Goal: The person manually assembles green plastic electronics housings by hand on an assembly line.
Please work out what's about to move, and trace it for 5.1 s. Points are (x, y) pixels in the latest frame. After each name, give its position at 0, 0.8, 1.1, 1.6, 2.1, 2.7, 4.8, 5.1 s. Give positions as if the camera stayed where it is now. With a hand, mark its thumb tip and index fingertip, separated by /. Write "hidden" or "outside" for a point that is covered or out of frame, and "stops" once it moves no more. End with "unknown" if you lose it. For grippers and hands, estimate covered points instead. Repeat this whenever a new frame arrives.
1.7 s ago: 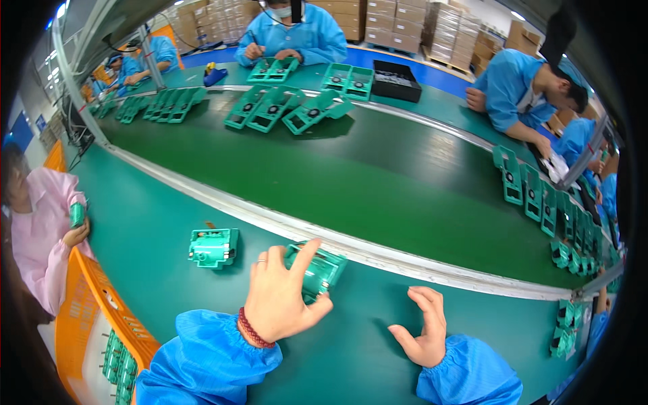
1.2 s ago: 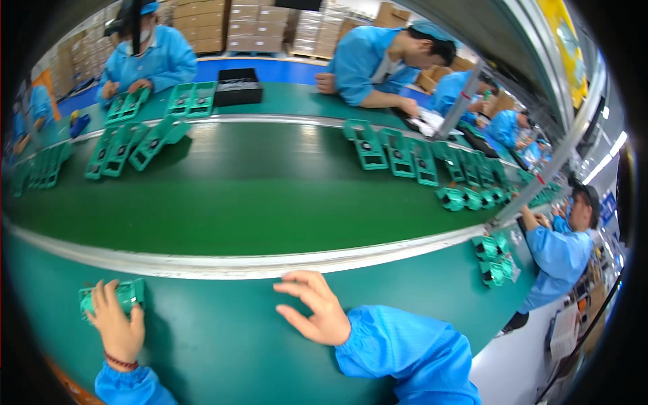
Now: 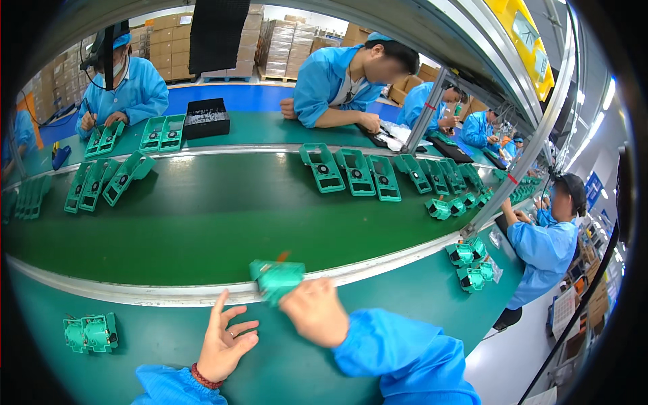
green plastic electronics housing: (277, 280) (254, 315) (255, 314) (255, 316) (242, 323) (185, 316) (126, 335) (126, 335)
left hand: (258, 340)/(229, 298) (242, 342)/(229, 294) (243, 340)/(229, 294) (245, 345)/(228, 296) (217, 329)/(250, 312) (205, 337)/(182, 304) (271, 341)/(247, 291) (262, 339)/(248, 294)
right hand: (298, 307)/(293, 300) (272, 346)/(275, 289) (288, 316)/(275, 286) (289, 322)/(269, 296) (268, 355)/(270, 311) (275, 340)/(272, 321) (289, 340)/(294, 284) (294, 345)/(294, 283)

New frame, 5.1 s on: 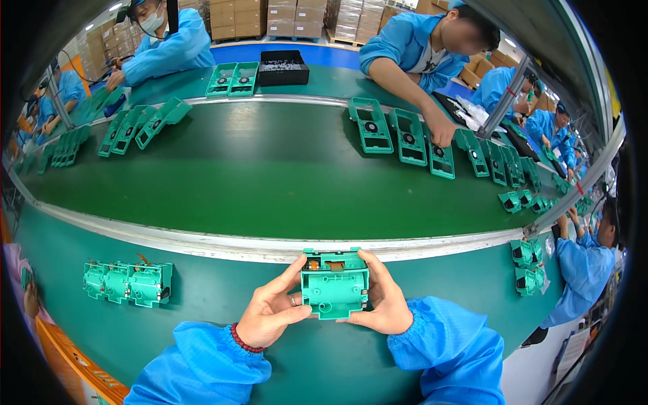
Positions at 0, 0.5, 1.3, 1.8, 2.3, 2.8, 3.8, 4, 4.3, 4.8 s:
green plastic electronics housing: (95, 279) (95, 279) (95, 279) (95, 279) (95, 279) hidden hidden hidden (106, 312) hidden
green plastic electronics housing: (118, 282) (118, 282) (118, 282) (118, 282) (118, 282) (118, 282) (118, 282) (118, 282) (126, 303) (136, 300)
green plastic electronics housing: (150, 285) (150, 285) (150, 285) (150, 285) (150, 285) (150, 285) (150, 285) (150, 285) (157, 294) (161, 292)
green plastic electronics housing: (334, 283) (335, 283) (335, 288) (291, 281) (199, 286) (192, 305) stops
left hand: (308, 310)/(302, 255) (310, 309)/(304, 255) (326, 322)/(313, 259) (290, 297)/(286, 262) (223, 294)/(187, 269) (126, 297)/(122, 236) (132, 262)/(135, 249) (142, 280)/(141, 264) (139, 320)/(122, 273) (139, 310)/(134, 274)
right hand: (341, 321)/(358, 250) (366, 290)/(346, 259) (349, 311)/(341, 287) (353, 289)/(352, 280) (353, 286)/(352, 283) (251, 330)/(229, 280) (192, 280)/(166, 239) (197, 292)/(163, 250) (170, 308)/(151, 260) (180, 311)/(147, 267)

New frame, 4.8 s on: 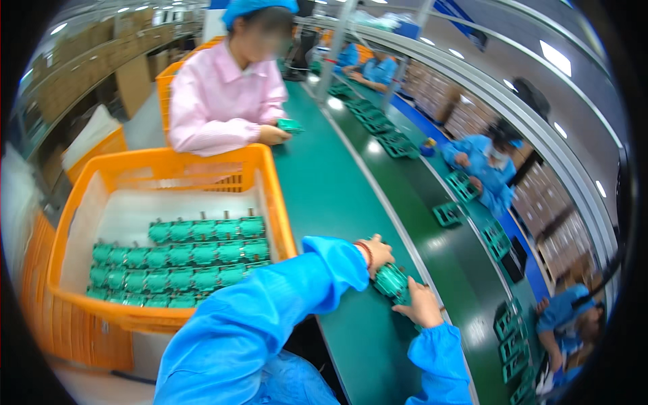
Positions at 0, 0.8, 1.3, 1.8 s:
green plastic electronics housing: (241, 248) (93, 209) (106, 236) (106, 233)
green plastic electronics housing: (389, 280) (106, 214) (121, 238) (121, 236)
green plastic electronics housing: (406, 296) (123, 215) (139, 238) (139, 236)
left hand: (366, 278)/(389, 265) (97, 225)/(104, 201) (114, 251)/(118, 230) (113, 248)/(118, 230)
right hand: (395, 311)/(411, 278) (128, 235)/(125, 204) (140, 256)/(135, 229) (137, 245)/(135, 226)

